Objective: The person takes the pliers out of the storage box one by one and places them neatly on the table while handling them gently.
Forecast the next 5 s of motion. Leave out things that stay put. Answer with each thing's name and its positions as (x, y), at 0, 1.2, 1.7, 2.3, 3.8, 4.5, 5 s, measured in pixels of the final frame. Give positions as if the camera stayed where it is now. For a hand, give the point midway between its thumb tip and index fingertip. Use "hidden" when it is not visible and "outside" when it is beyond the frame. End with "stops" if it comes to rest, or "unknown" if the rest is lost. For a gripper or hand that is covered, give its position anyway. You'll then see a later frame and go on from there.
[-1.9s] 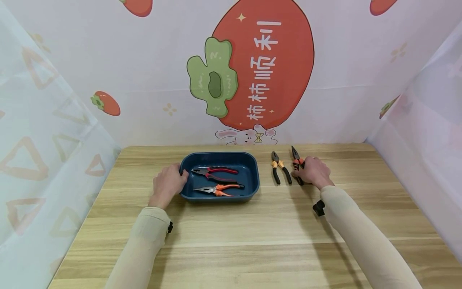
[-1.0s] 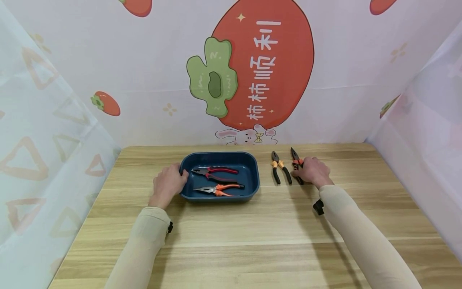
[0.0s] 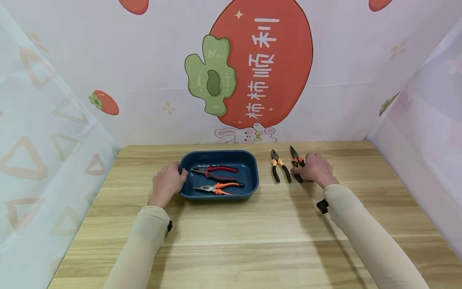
right hand: (297, 170) (289, 168) (279, 162) (262, 163) (232, 172) (224, 177) (219, 184)

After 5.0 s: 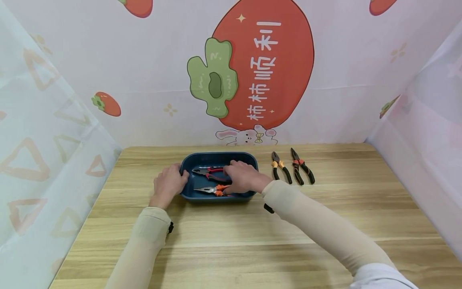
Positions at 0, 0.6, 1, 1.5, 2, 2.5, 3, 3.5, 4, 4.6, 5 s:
orange-handled needle-nose pliers: (219, 190) (219, 190) (219, 190) (219, 190) (220, 190) (222, 190) (222, 190) (223, 184) (224, 180) (227, 177) (232, 173)
right hand: (221, 185) (221, 192) (221, 192) (223, 191) (220, 191) (223, 191) (222, 191) (221, 186) (223, 183) (226, 180) (231, 177)

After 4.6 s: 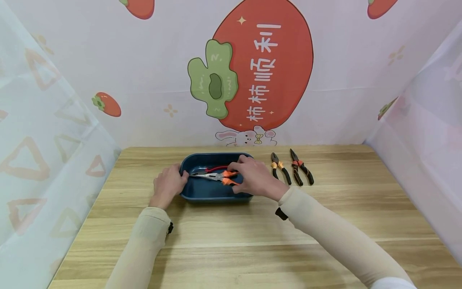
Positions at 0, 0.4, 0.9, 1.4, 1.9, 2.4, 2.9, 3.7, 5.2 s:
orange-handled needle-nose pliers: (227, 177) (232, 173) (242, 170) (253, 168) (268, 166) (280, 164) (288, 163) (304, 162) (321, 163)
right hand: (226, 181) (231, 178) (241, 174) (253, 173) (266, 171) (280, 170) (289, 169) (303, 167) (319, 168)

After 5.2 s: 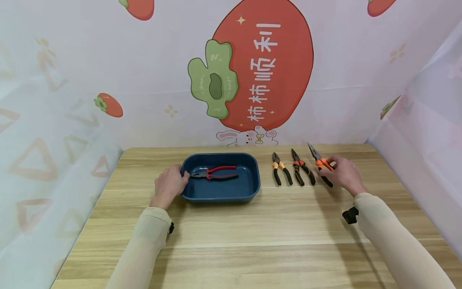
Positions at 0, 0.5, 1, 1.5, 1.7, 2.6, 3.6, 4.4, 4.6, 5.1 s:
right hand: (321, 168) (321, 169) (322, 170) (323, 173) (323, 174) (323, 175) (324, 174) (312, 167) (309, 166) (299, 161)

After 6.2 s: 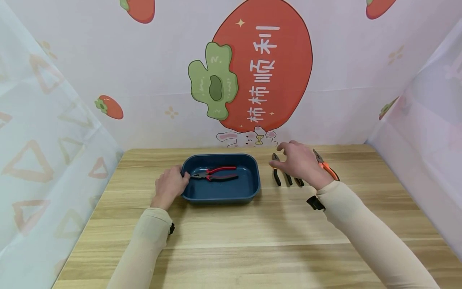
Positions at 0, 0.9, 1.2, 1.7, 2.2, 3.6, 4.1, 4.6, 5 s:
right hand: (272, 158) (254, 159) (247, 160) (237, 162) (225, 166) (211, 174) (210, 176) stops

